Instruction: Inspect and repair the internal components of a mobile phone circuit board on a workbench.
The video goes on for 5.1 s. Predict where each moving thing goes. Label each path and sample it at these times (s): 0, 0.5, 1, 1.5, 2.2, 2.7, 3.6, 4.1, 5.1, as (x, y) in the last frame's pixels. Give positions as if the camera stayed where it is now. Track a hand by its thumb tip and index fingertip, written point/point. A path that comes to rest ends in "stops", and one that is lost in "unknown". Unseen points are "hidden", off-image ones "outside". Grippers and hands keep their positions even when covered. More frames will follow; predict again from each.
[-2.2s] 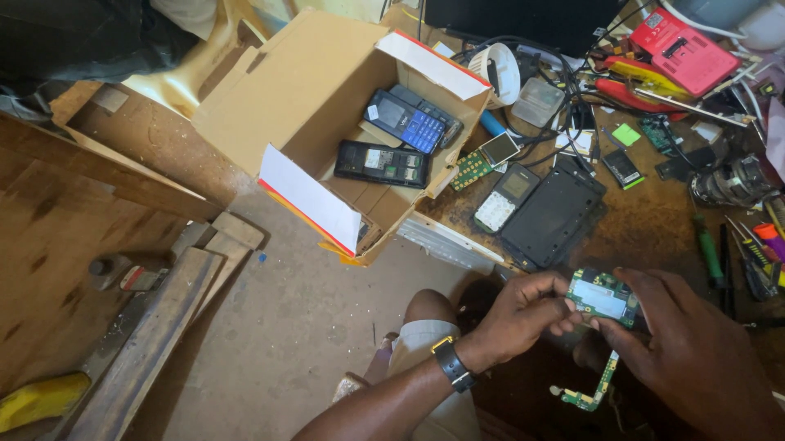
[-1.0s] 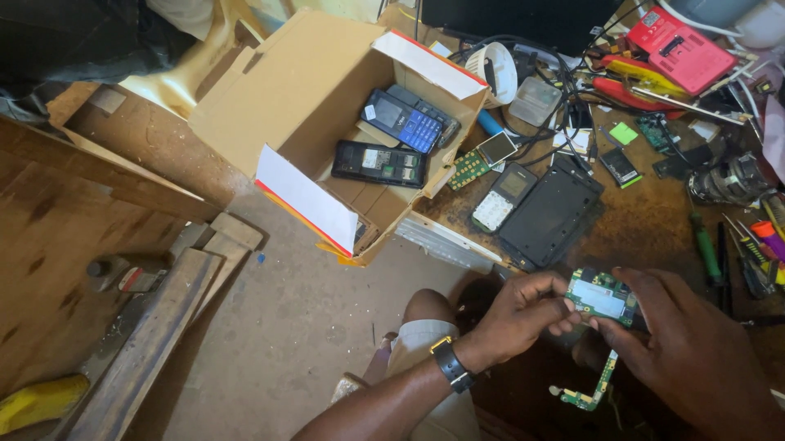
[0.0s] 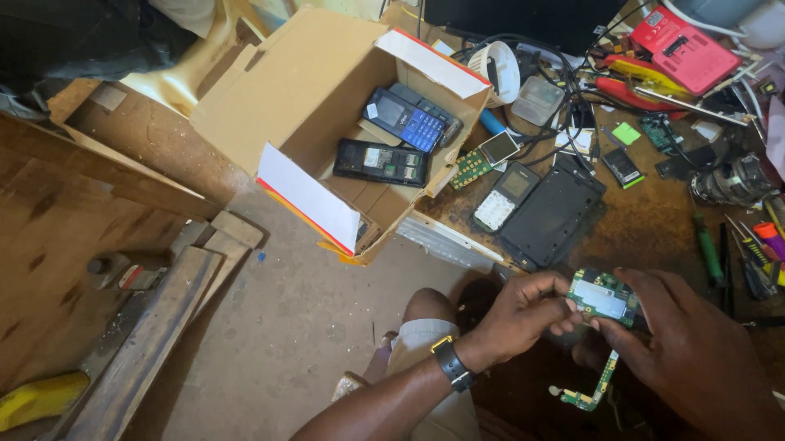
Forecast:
right hand: (602, 328)/(619, 274) (603, 328)/(622, 276) (604, 330)/(622, 276) (602, 331)/(620, 274) (602, 330)/(622, 276) (602, 328)/(620, 275) (601, 328)/(617, 277) (605, 327)/(618, 278) (620, 326)/(630, 273)

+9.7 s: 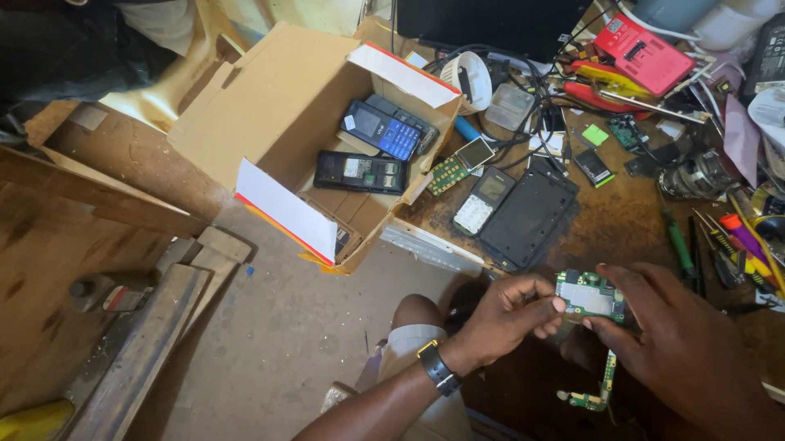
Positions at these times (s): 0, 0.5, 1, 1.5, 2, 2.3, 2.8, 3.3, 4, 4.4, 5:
right hand: (595, 324)/(600, 272) (594, 324)/(599, 272) (594, 320)/(602, 267) (587, 309)/(598, 267) (601, 324)/(611, 280) (599, 329)/(604, 285) (591, 335)/(596, 286) stops

